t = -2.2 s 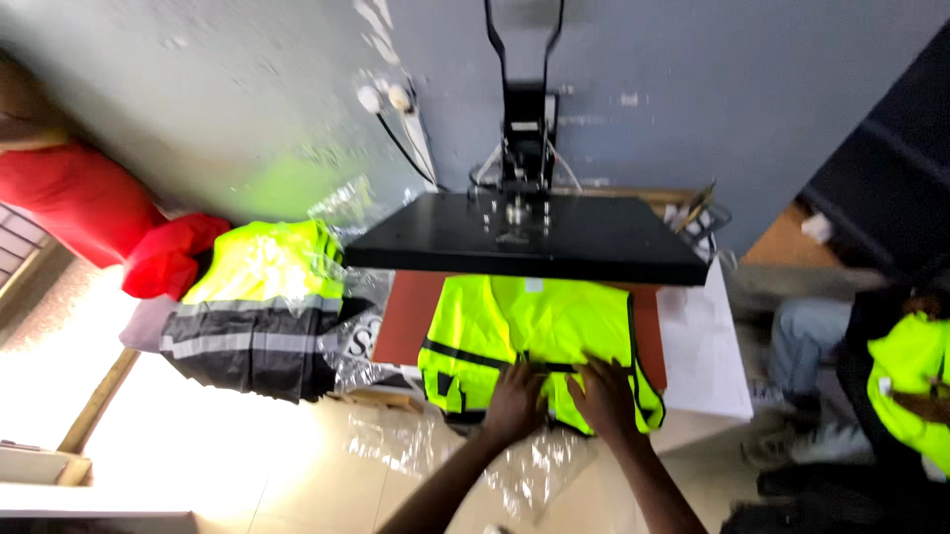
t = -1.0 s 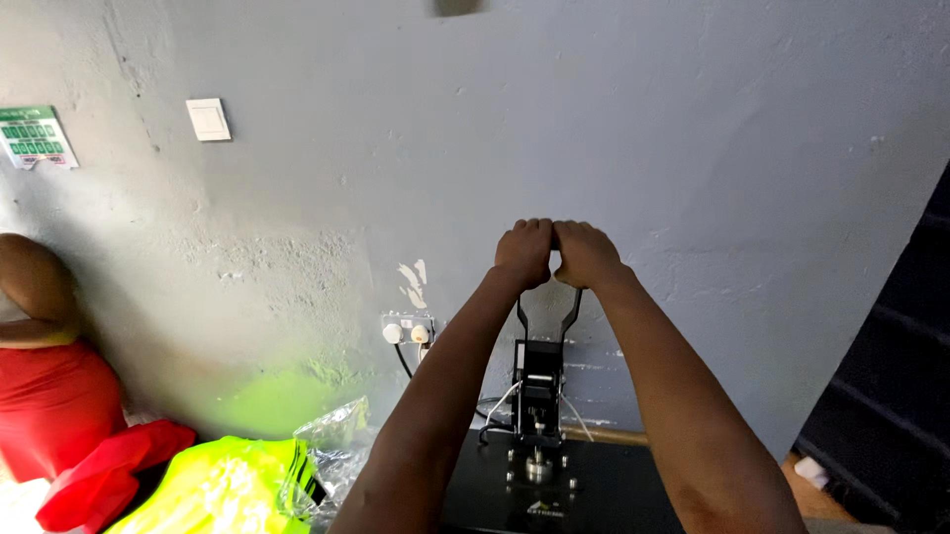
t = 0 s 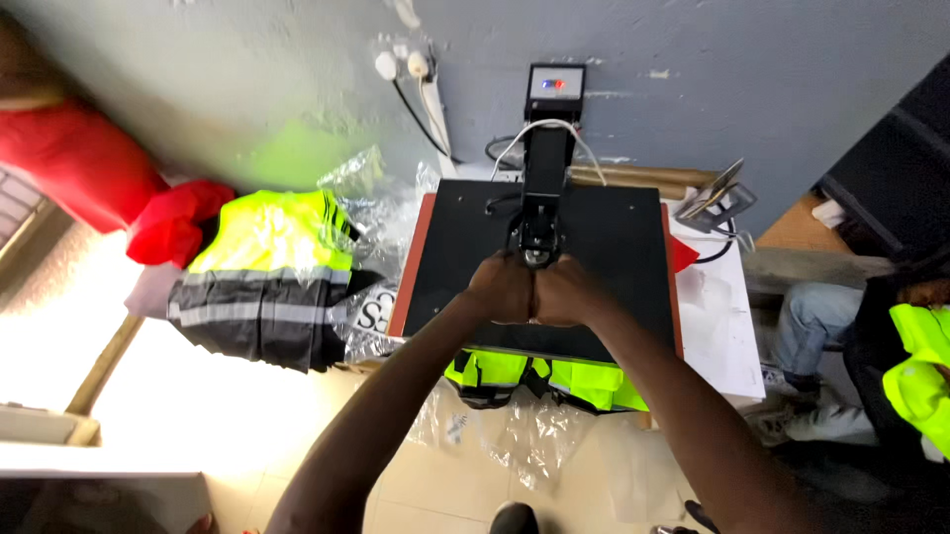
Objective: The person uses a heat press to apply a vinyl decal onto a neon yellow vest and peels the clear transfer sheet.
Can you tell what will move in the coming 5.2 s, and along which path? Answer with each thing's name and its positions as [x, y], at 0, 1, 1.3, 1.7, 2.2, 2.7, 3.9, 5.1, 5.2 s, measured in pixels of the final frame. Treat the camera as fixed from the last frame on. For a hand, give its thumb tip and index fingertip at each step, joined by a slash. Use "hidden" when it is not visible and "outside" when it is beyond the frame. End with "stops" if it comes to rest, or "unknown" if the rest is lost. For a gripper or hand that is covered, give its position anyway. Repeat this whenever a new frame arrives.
black heat press lid with handle: [534, 264] [539, 272] [537, 274] [543, 273] [541, 280] [539, 280] [542, 170] [545, 207] [545, 207]
neon yellow safety vest: [542, 380] [542, 380] [542, 380] [542, 380] [542, 380] [542, 380] hidden [549, 316] [553, 323]
left hand: [534, 303]/[516, 295] [527, 319]/[520, 327] [529, 324]/[523, 318] [540, 262]/[520, 240] [543, 231]/[523, 262] [530, 203]/[523, 221] outside [564, 338]/[570, 330] [562, 350]/[557, 326]
right hand: [521, 304]/[540, 310] [533, 324]/[532, 329] [531, 324]/[532, 328] [550, 250]/[565, 247] [544, 233]/[559, 263] [545, 205]/[560, 224] outside [597, 330]/[589, 322] [594, 339]/[595, 324]

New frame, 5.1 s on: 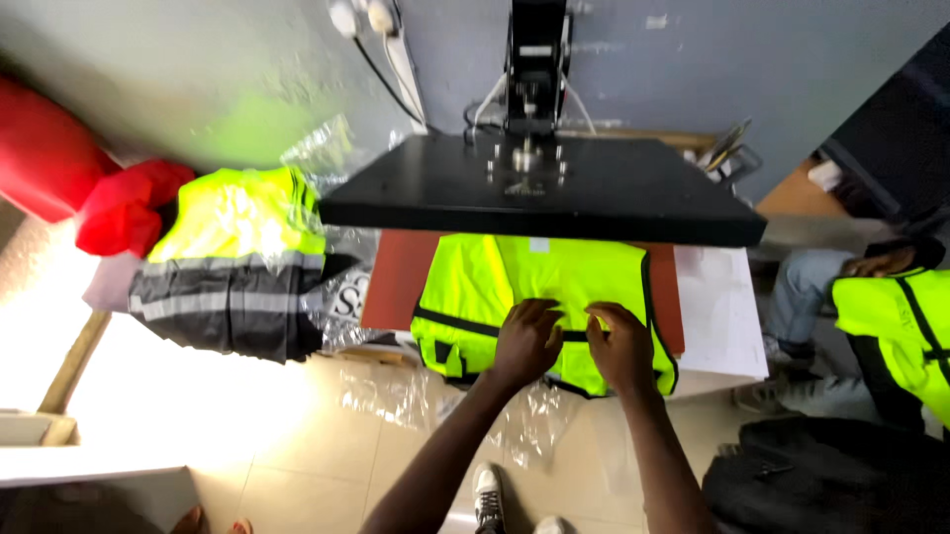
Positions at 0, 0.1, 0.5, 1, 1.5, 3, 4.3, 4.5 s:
neon yellow safety vest: [540, 304] [544, 311] [545, 313] [545, 313] [543, 312] [403, 301] stops
red-brown press pad: [522, 289] [522, 289] [522, 289] [522, 289] [522, 289] [522, 289] [502, 246] [502, 256]
left hand: [557, 325]/[563, 317] [554, 338]/[549, 312] [535, 327]/[546, 302] [533, 326]/[546, 306] [534, 333]/[531, 310] [340, 352]/[347, 338] [350, 309]/[359, 282] [348, 338]/[354, 301]
right hand: [593, 315]/[584, 307] [590, 325]/[590, 308] [586, 330]/[604, 309] [595, 325]/[613, 304] [545, 331]/[551, 320] [354, 355]/[360, 334] [368, 322]/[361, 301] [369, 336]/[362, 318]

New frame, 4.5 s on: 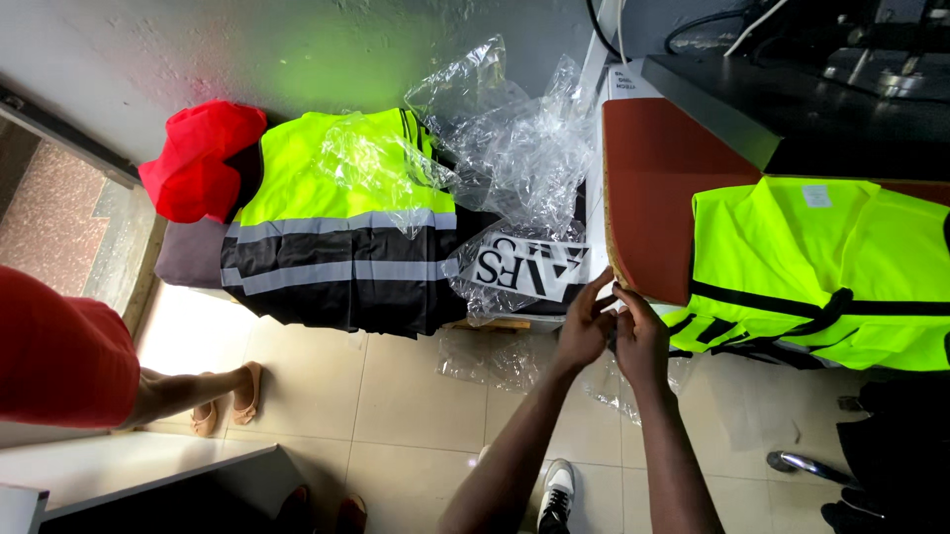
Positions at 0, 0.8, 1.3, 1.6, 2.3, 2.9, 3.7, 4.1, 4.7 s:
red-brown press pad: [727, 208] [691, 206] stops
large lettered decal sheets: [527, 267] [527, 267] [528, 261] [528, 253] [508, 234] [497, 234] [496, 267] [498, 233] [496, 251]
left hand: [610, 314]/[613, 269] [581, 325]/[587, 298] [518, 302]/[508, 292] [511, 273]/[506, 273] [483, 239]/[479, 236] [462, 256]/[458, 252] [464, 275]/[484, 275] [517, 253]/[515, 252] [498, 277]/[480, 277]
right hand: [626, 310]/[612, 288] [595, 319]/[582, 303] [549, 289]/[572, 290] [563, 271]/[565, 284] [553, 273]/[561, 276] [516, 244]/[523, 249] [488, 289]/[486, 285] [520, 249]/[517, 249] [676, 369]/[674, 358]

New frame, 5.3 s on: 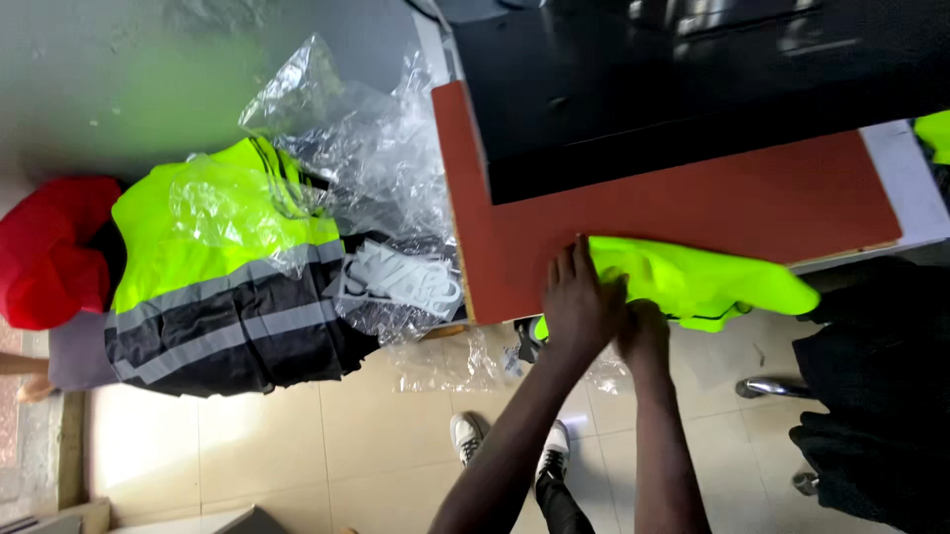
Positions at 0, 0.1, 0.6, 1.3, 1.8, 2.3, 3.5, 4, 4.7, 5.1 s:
neon yellow safety vest: [668, 285] [676, 291] [637, 307] [701, 370] [719, 401] [724, 422] [674, 228] [673, 217] [678, 223] [665, 228]
left hand: [622, 278]/[582, 240] [621, 264]/[589, 230] [610, 275]/[620, 262] [539, 372]/[548, 365] [572, 438]/[570, 421] [550, 455]/[554, 450] [611, 234]/[573, 196] [535, 210]/[517, 177] [593, 257]/[565, 236] [530, 232]/[492, 210]
right hand: [613, 306]/[616, 326] [600, 314]/[608, 317] [674, 340]/[720, 316] [843, 351]/[835, 329] [864, 360]/[856, 352] [889, 407]/[878, 342] [744, 185]/[747, 160] [785, 150]/[776, 121] [748, 214]/[751, 197] [825, 190]/[840, 153]

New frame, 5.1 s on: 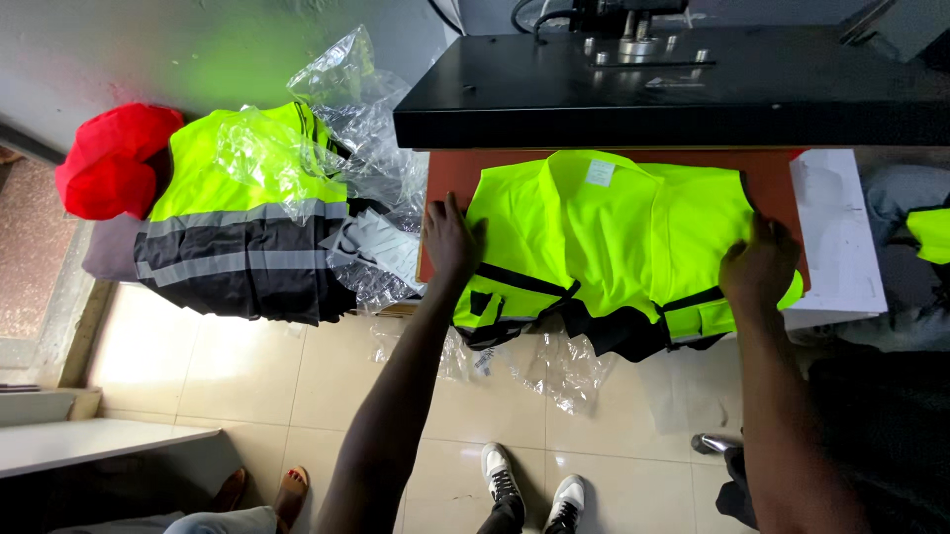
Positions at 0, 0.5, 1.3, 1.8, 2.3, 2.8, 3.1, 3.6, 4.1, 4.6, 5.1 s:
neon yellow safety vest: [609, 249] [606, 244] [600, 256] [603, 247] [593, 241] [593, 243] [594, 244] [545, 249] stops
left hand: [484, 222]/[455, 195] [477, 185]/[470, 188] [543, 200]/[520, 171] [584, 254]/[575, 257] [605, 260]/[589, 236] [612, 254]/[595, 235] [590, 286]/[588, 278] [470, 371]/[476, 367] [475, 367]/[473, 360] [491, 391]/[482, 372] [485, 381]/[489, 370]
right hand: [742, 241]/[760, 212] [745, 162]/[748, 154] [679, 188]/[681, 179] [641, 263]/[650, 267] [625, 246]/[616, 239] [644, 268]/[647, 253] [609, 314]/[603, 309] [501, 374]/[493, 369] [496, 366]/[493, 362] [488, 365]/[491, 371] [487, 377]/[489, 374]

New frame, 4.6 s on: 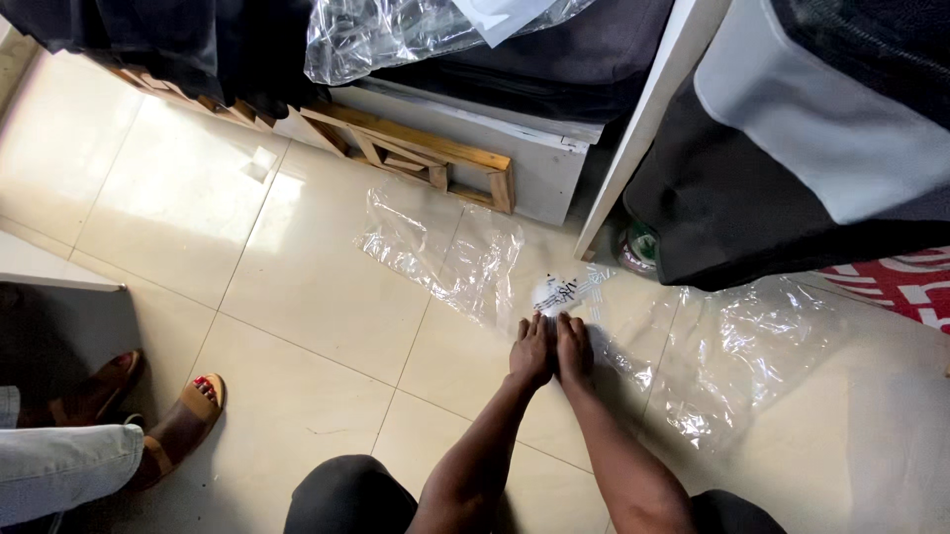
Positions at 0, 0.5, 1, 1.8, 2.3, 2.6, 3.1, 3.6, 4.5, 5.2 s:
small logo decal on clear sheet: [557, 295] [555, 297] [556, 304] [527, 277] outside hidden outside outside hidden hidden
spare small logo decals: [554, 298] [554, 298] [557, 304] [539, 283] outside outside outside outside hidden hidden
left hand: [553, 355]/[544, 316] [545, 334]/[556, 317] [545, 320]/[551, 322] [527, 281]/[529, 286] outside/[387, 29] outside outside outside unknown
right hand: [561, 308]/[560, 320] [550, 328]/[554, 324] [557, 322]/[555, 324] [529, 298]/[532, 318] [402, 12]/[453, 28] outside outside outside unknown

